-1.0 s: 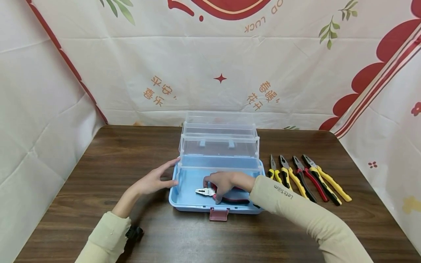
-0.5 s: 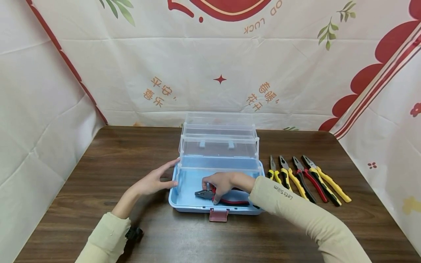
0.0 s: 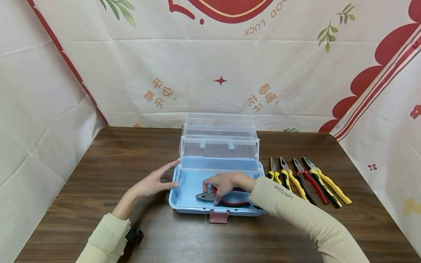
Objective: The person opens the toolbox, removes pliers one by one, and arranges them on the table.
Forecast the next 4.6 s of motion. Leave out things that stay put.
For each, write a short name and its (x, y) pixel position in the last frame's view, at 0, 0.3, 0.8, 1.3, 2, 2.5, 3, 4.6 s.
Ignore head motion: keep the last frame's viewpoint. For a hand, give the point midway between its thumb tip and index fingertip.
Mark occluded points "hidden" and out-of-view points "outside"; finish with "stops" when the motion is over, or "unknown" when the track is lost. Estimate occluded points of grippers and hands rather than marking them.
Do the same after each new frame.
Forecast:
red and black combination pliers: (220, 199) (222, 199) (220, 199) (217, 193) (234, 178) (256, 169) (281, 164) (344, 171)
right hand: (217, 198) (218, 200) (216, 199) (214, 193) (230, 176) (252, 166) (276, 162) (339, 161)

